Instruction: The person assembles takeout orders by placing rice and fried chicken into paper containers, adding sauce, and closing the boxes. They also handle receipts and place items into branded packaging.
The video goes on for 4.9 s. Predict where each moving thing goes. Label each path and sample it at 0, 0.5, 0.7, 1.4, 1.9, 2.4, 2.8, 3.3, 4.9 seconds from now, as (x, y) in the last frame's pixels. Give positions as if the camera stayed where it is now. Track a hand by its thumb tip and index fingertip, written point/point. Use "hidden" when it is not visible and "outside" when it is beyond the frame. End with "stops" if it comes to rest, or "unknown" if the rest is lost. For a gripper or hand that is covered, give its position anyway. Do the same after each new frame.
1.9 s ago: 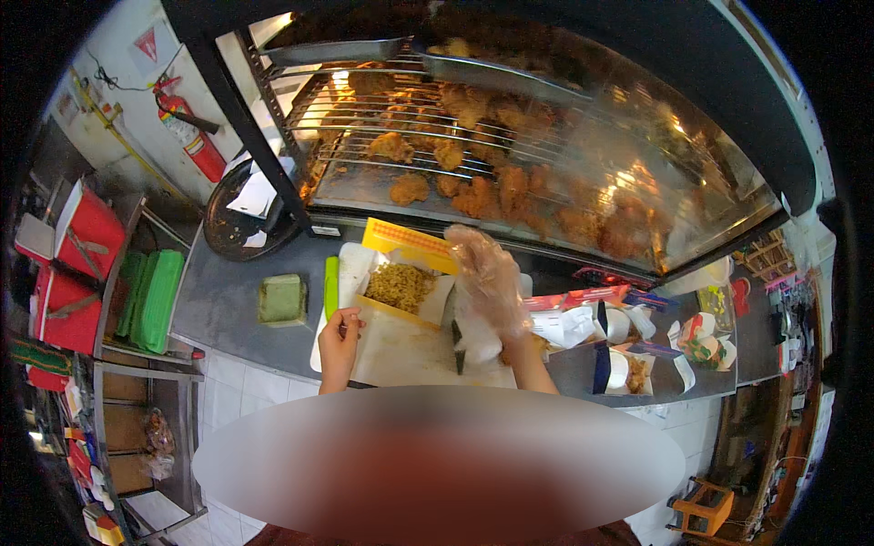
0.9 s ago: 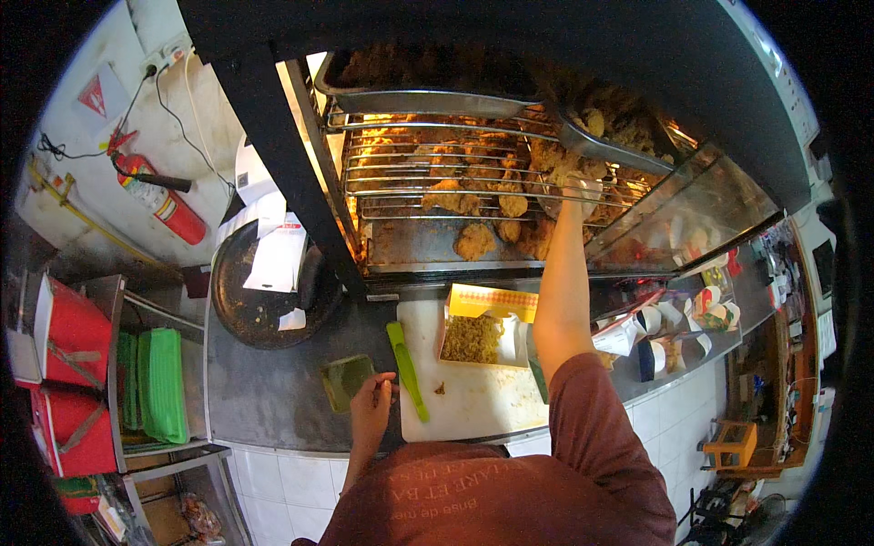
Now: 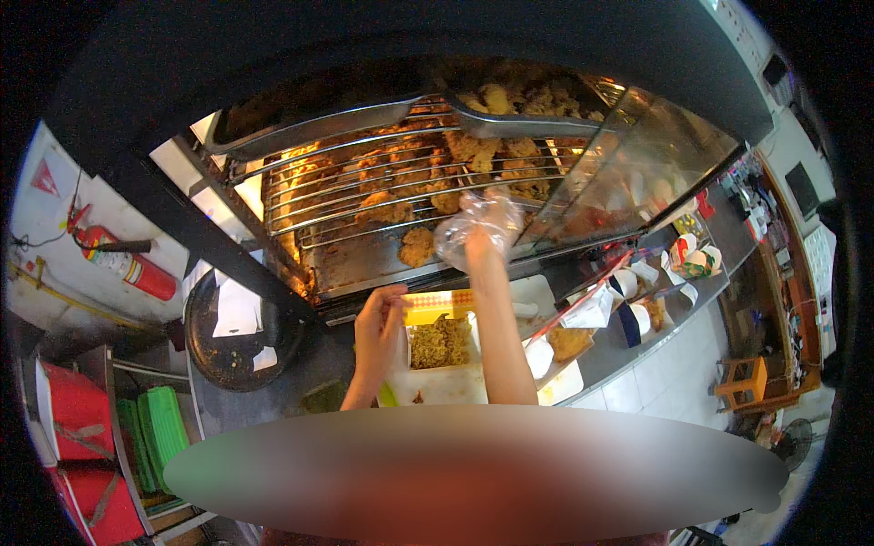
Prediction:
metal tray of fried chicken: (503, 175) (470, 186) (452, 190) (453, 208) (399, 283) (404, 308) (392, 321) stops
fried chicken drumstick: hidden hidden hidden hidden (404, 319) (404, 319) (388, 350) (409, 353) (372, 380)
left hand: (398, 301)/(404, 292) (366, 247)/(371, 237) (358, 250)/(366, 239) (399, 245)/(399, 237) (377, 356)/(368, 344) (383, 385)/(375, 373) (381, 394)/(376, 385) (384, 393)/(382, 385) (376, 395)/(382, 387)
right hand: (501, 192)/(487, 192) (419, 199)/(416, 205) (409, 215)/(402, 223) (491, 259)/(500, 251) (474, 304)/(479, 286) (470, 313)/(475, 290) (437, 359)/(421, 336) (441, 314)/(433, 302) (395, 377)/(365, 355)

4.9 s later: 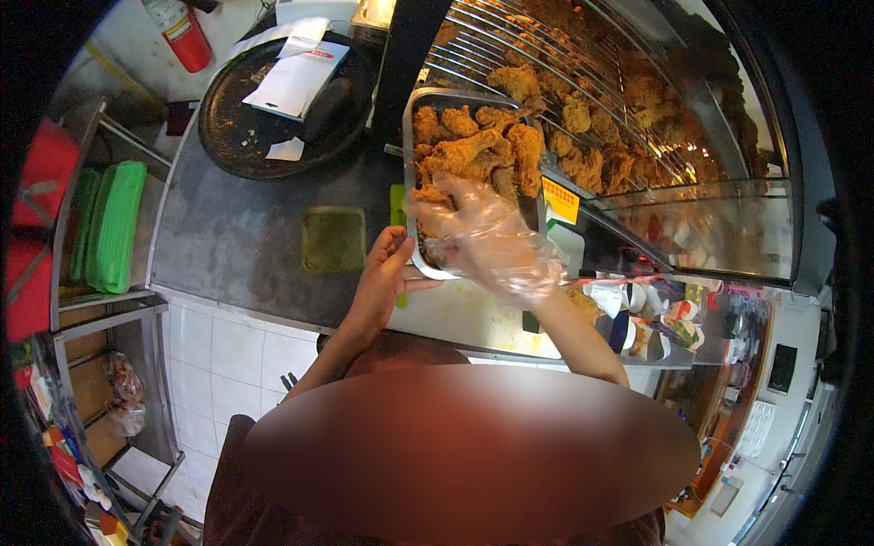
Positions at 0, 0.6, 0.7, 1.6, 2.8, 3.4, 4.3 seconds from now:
metal tray of fried chicken: (474, 177) (474, 175) (474, 175) (472, 180) (619, 134) (617, 138) hidden
sliding glass warmer door: (703, 229) (703, 229) (703, 229) (703, 229) (703, 229) (703, 229) (680, 191)
fried chicken drumstick: (442, 216) (469, 181) (483, 183) (483, 183) hidden hidden hidden
left hand: (409, 240)/(417, 236) (410, 234)/(420, 235) (407, 234)/(416, 235) (411, 237)/(410, 226) (432, 171)/(440, 165) (467, 226)/(471, 215) (642, 179)/(679, 179)
right hand: (456, 228)/(443, 187) (475, 208)/(465, 184) (453, 223)/(442, 198) (524, 256)/(529, 255) (581, 136)/(578, 130) (634, 119)/(631, 117) (509, 320)/(498, 311)

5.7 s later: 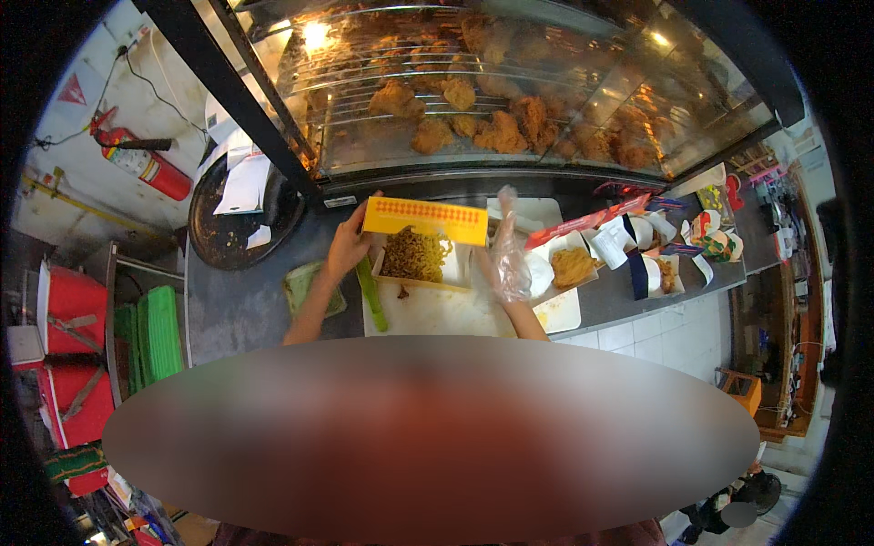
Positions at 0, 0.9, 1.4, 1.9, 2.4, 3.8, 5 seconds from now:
yellow takeout box of noodles: (425, 246) (422, 248) (426, 224) stops
sliding glass warmer door: (464, 89) (464, 89) (464, 89) (408, 74) (410, 73) (410, 73) hidden
left hand: (374, 232)/(377, 197) (392, 258)/(369, 249) (387, 220)/(360, 191) (377, 154)/(364, 116) (472, 304)/(508, 279) (306, 205)/(310, 211) (709, 279)/(708, 274)
right hand: (474, 242)/(504, 195) (470, 284)/(465, 254) (483, 255)/(496, 239) (508, 283)/(502, 277) (556, 206)/(603, 186) (533, 256)/(541, 248) (739, 260)/(741, 262)

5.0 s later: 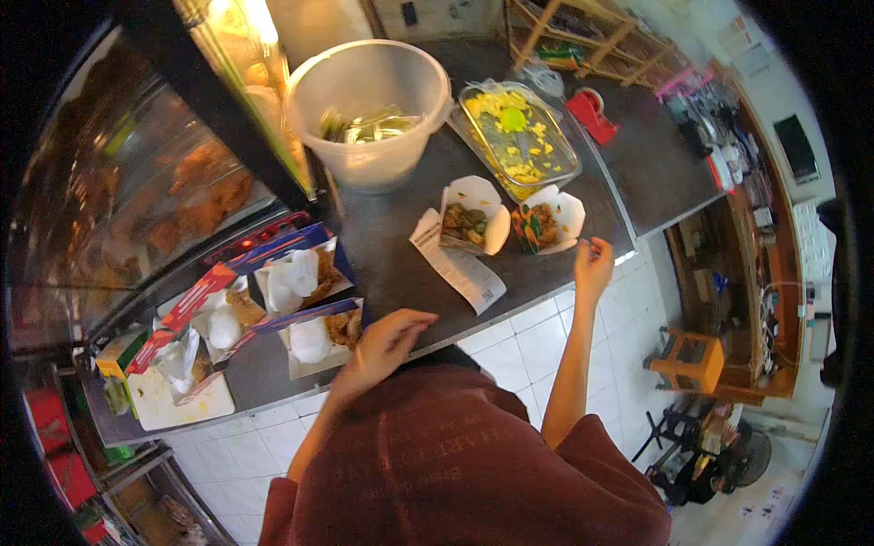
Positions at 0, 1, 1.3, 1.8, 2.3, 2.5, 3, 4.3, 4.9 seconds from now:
white paper receipt: (459, 266) (448, 267) (452, 266) (460, 265) (393, 247) stops
colorful paper box of chicken with green sauce: (471, 218) (471, 218) (471, 218) (468, 208) (462, 235) (462, 235) (452, 242) (459, 240) (462, 239)
left hand: (418, 331)/(428, 316) (469, 315)/(425, 251) (470, 315)/(433, 252) (425, 244)/(403, 235) (416, 207)/(413, 191) (429, 198)/(434, 192) (436, 239)/(422, 201) (461, 231)/(457, 228) (464, 241)/(461, 232)
right hand: (586, 239)/(595, 239) (446, 280)/(455, 289) (462, 273)/(469, 284) (485, 179)/(480, 168) (504, 212)/(492, 211) (486, 273)/(483, 267) (468, 237)/(480, 214) (466, 236)/(472, 237) (469, 235)/(474, 236)

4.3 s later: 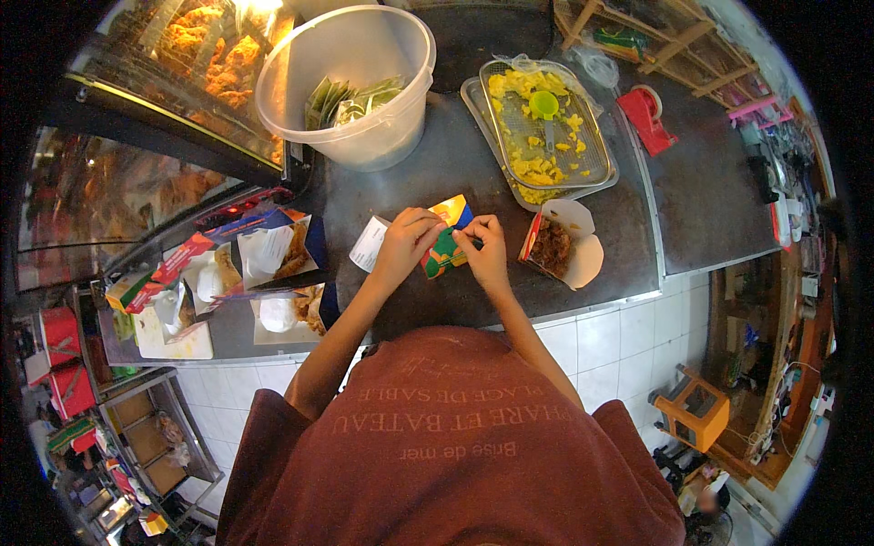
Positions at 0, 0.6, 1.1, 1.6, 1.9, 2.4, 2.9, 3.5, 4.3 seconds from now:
left hand: (442, 229)/(439, 224) (443, 241)/(443, 230) (440, 233)/(439, 224) (442, 230)/(437, 220) (441, 234)/(437, 219) (438, 232)/(433, 223) (438, 238)/(437, 227) (543, 235)/(513, 199) (545, 252)/(544, 233)
right hand: (454, 233)/(462, 235) (456, 234)/(463, 235) (454, 229)/(460, 227) (455, 226)/(466, 220) (454, 226)/(464, 220) (452, 227)/(458, 209) (455, 236)/(451, 216) (567, 254)/(576, 232) (564, 265)/(565, 264)

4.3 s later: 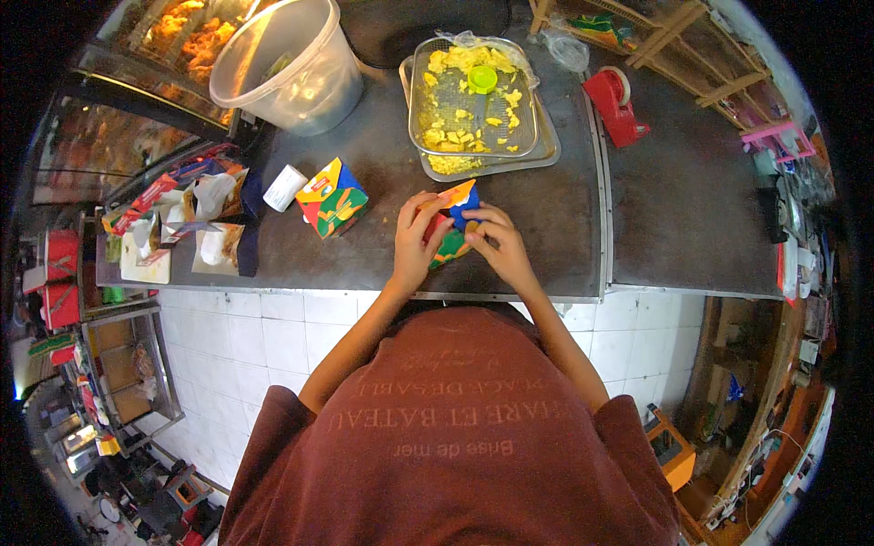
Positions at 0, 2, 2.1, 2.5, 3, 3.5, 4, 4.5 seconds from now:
white paper receipt: (284, 188) (284, 188) (284, 188) (284, 188) (284, 179) (349, 196) (342, 173) (599, 236)
colorful paper box of chicken with green sauce: (332, 198) (332, 198) (332, 198) (339, 196) (361, 197) (361, 197) (367, 220) (605, 268)
colorful paper box of chicken with brown sauce: (453, 224) (457, 231) (456, 225) (446, 225) (399, 166) (362, 170) (357, 195) (621, 256)
left hand: (445, 223)/(442, 202) (451, 226)/(452, 216) (451, 225)/(452, 214) (320, 200)/(301, 197) (285, 168)/(276, 178) (347, 205)/(340, 187) (338, 203)/(356, 200) (594, 253)/(588, 228)
right hand: (465, 241)/(471, 242) (463, 232)/(462, 205) (460, 235)/(462, 203) (439, 270)/(459, 194) (398, 221)/(439, 134) (355, 222)/(403, 145) (372, 206)/(407, 191) (621, 274)/(617, 264)

